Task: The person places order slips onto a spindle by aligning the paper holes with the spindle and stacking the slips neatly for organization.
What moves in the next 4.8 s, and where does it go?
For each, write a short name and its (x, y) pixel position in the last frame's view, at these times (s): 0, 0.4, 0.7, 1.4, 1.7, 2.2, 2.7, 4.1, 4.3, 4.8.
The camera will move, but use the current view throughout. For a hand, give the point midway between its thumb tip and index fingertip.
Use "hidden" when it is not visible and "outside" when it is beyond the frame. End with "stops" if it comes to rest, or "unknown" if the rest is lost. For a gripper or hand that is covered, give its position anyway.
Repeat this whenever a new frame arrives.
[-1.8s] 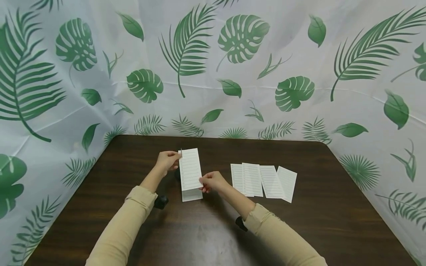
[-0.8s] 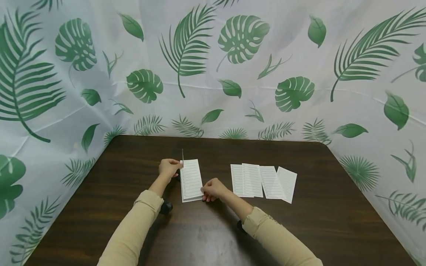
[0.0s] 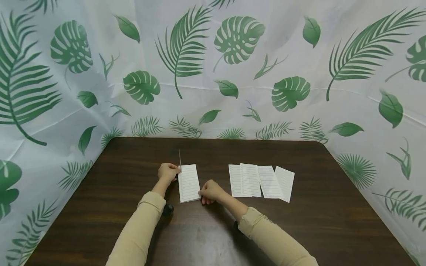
right hand: (208, 197) (209, 196) (209, 196) (211, 186) (219, 178) (228, 174) (240, 172) (255, 173) stops

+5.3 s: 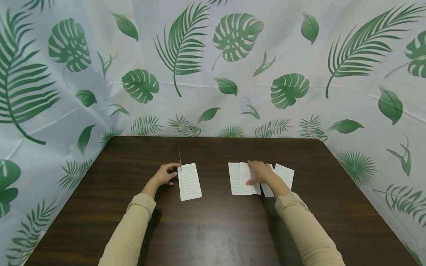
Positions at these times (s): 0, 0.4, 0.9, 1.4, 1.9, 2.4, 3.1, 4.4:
white lined order slip: (250, 178) (250, 178) (251, 175) (249, 169) (247, 165) (241, 165) (233, 164) (208, 164)
left hand: (185, 170) (185, 170) (186, 169) (186, 169) (186, 169) (185, 169) (182, 166) (203, 154)
right hand: (254, 172) (253, 171) (254, 167) (260, 165) (257, 168) (256, 170) (247, 170) (221, 168)

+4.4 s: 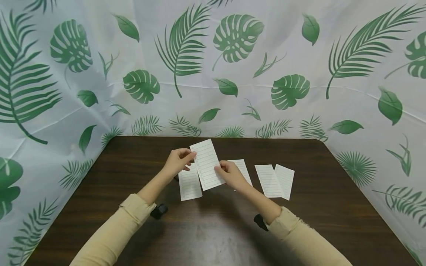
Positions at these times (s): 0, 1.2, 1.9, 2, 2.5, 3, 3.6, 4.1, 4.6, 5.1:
white lined order slip: (208, 164) (191, 150) (190, 155) (189, 155) (189, 157) (189, 158) (189, 159) (189, 158) (189, 159) (189, 164)
left hand: (203, 155) (188, 138) (187, 143) (187, 143) (186, 145) (187, 146) (186, 146) (186, 146) (186, 145) (187, 150)
right hand: (222, 169) (207, 160) (204, 163) (204, 164) (204, 167) (204, 168) (204, 169) (203, 168) (205, 170) (205, 173)

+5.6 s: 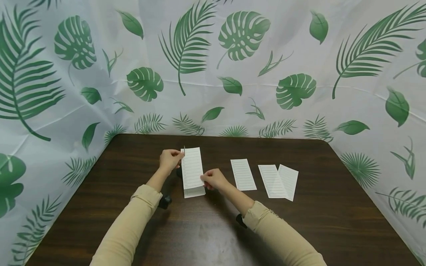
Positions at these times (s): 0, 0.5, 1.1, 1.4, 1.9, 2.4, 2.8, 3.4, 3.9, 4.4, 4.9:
white lined order slip: (192, 168) (193, 174) (193, 177) (193, 179) stops
left hand: (191, 153) (190, 159) (190, 163) (190, 165) stops
right hand: (208, 179) (211, 185) (211, 189) (211, 190) (211, 190) (213, 191) (211, 191) (214, 187) (219, 183) (232, 178) (241, 169)

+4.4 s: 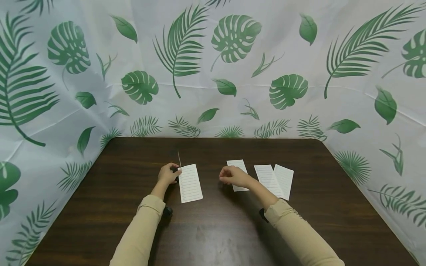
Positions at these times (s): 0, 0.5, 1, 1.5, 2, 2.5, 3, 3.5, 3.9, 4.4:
white lined order slip: (239, 169) (239, 169) (239, 169) (239, 169) (236, 178) (236, 178) (236, 174) (234, 167) (235, 171) (229, 171)
right hand: (227, 179) (236, 169) (244, 170) (246, 176) (246, 177) (246, 175) (247, 168) (251, 162) (249, 169) (241, 177)

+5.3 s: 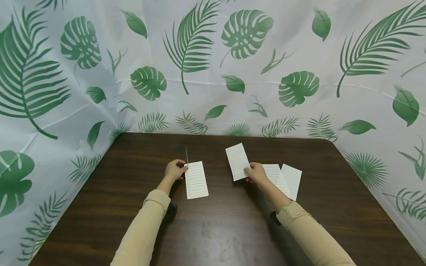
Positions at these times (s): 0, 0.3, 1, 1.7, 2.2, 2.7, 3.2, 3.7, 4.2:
white lined order slip: (238, 162) (237, 163) (231, 162) (218, 171) (212, 168) (207, 162) (201, 156) (198, 155) (196, 156)
left hand: (194, 165) (192, 164) (192, 162) (211, 159) (208, 154) (201, 146) (197, 140) (194, 142) (194, 142)
right hand: (252, 170) (250, 170) (244, 168) (233, 176) (227, 178) (221, 173) (215, 168) (211, 167) (210, 167)

